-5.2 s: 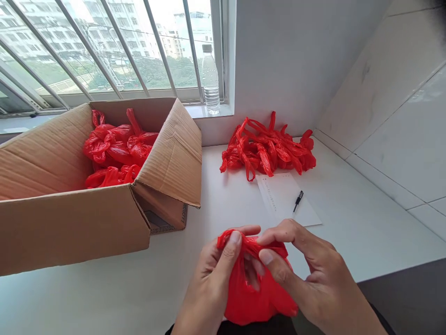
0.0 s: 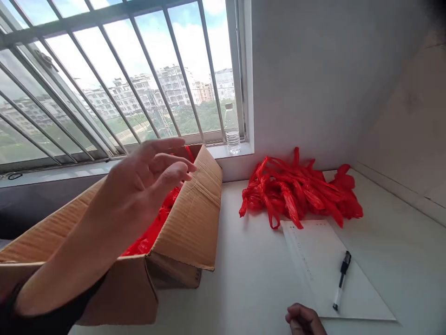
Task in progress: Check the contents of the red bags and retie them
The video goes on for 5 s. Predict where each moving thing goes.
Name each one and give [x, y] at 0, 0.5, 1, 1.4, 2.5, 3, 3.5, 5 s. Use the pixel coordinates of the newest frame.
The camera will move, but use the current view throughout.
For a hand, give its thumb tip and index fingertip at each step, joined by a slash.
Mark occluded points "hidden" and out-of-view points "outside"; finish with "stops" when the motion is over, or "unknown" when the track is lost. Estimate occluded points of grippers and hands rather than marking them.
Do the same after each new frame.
red plastic bag: [254, 198] [253, 200] [244, 224] [257, 312] outside outside outside outside
left hand: [189, 168]/[188, 150] [250, 216]/[245, 210] [273, 293]/[276, 268] outside outside outside/[263, 327] outside outside/[242, 324]

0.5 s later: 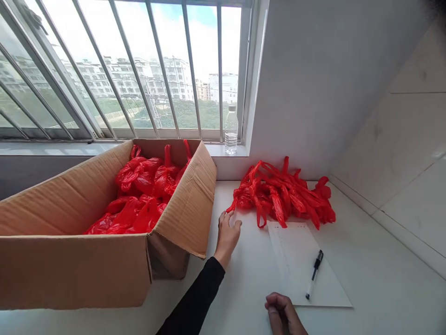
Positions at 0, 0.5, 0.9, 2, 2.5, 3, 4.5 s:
red plastic bag: [245, 198] [238, 217] [244, 296] outside outside outside outside
left hand: [240, 213]/[236, 208] [258, 280]/[262, 258] outside [233, 318]/outside outside/[248, 310] [223, 316]/[222, 326] [228, 314]/[230, 304]

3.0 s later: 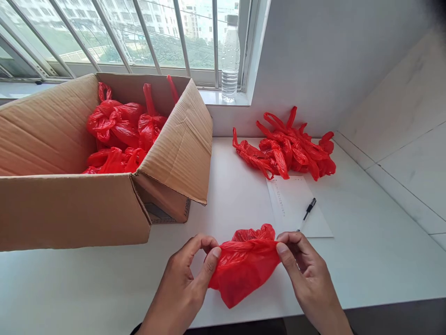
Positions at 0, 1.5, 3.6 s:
red plastic bag: [245, 265] [242, 270] [269, 308]
left hand: [221, 249]/[220, 256] [227, 248]/[228, 240] [271, 282]/[274, 323]
right hand: [279, 246]/[275, 248] [273, 248]/[265, 245] [280, 261]/[265, 240]

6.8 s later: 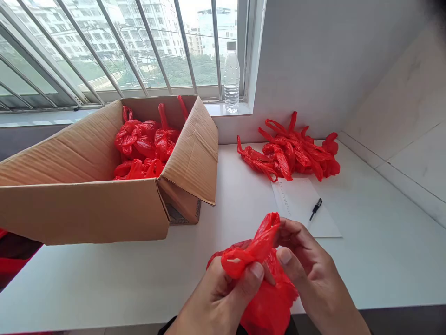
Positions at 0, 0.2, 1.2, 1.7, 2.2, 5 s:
red plastic bag: [263, 288] [263, 286] [245, 277] [246, 287] [252, 273] [117, 166]
left hand: [265, 264]/[274, 290] [262, 260]/[270, 273] [234, 244]/[247, 262] [239, 278]/[246, 263] [224, 273]/[226, 234] unknown
right hand: [278, 245]/[269, 236] [281, 247]/[276, 252] [265, 296]/[262, 302] [249, 260]/[236, 246] [265, 246]/[264, 241] unknown

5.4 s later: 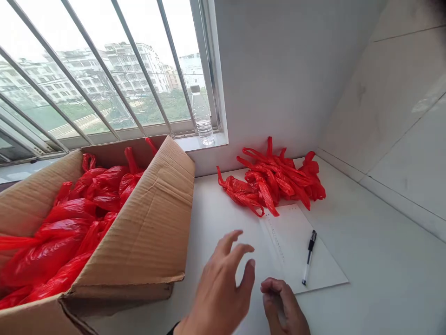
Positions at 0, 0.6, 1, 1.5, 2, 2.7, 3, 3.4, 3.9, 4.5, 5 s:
red plastic bag: [240, 192] [240, 192] [234, 200] [241, 276] [237, 295] outside outside outside outside outside outside
left hand: [243, 254]/[249, 243] [242, 223]/[241, 211] [242, 232]/[242, 225] [224, 324]/[235, 298] [222, 325]/[227, 321] outside outside outside outside outside outside
right hand: [267, 288]/[261, 288] [267, 293]/[260, 292] [265, 293]/[259, 293] [265, 303]/[263, 285] [261, 319]/[257, 317] [272, 312]/[268, 308] [253, 334]/[247, 320] [259, 334]/[255, 323] [274, 332]/[271, 334] outside/[275, 329] outside

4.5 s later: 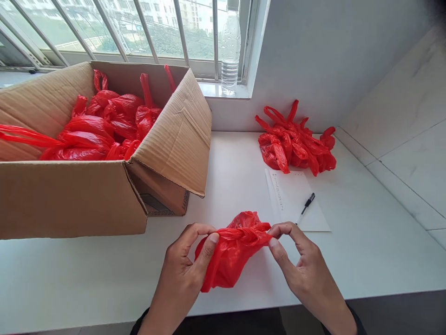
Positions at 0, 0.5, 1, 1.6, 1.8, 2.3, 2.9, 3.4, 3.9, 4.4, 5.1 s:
red plastic bag: [232, 249] [242, 244] [242, 250] [236, 256] [238, 258] [242, 261] [231, 277] [237, 262] [236, 267] [232, 262] [237, 260]
left hand: [217, 235]/[219, 241] [236, 251]/[240, 253] [240, 253]/[239, 248] [213, 239]/[210, 225] [195, 243]/[204, 229] [195, 251]/[197, 239] [200, 235]/[198, 235] [230, 249]/[223, 273] [215, 237]/[222, 257] [213, 237]/[215, 262] [215, 241]/[218, 264]
right hand: [272, 240]/[270, 237] [263, 247]/[266, 254] [262, 244]/[259, 251] [274, 243]/[268, 245] [282, 256]/[275, 249] [312, 267]/[321, 244] [269, 283]/[255, 284] [263, 278]/[237, 272] [264, 266]/[248, 256] [253, 257]/[245, 254] unknown

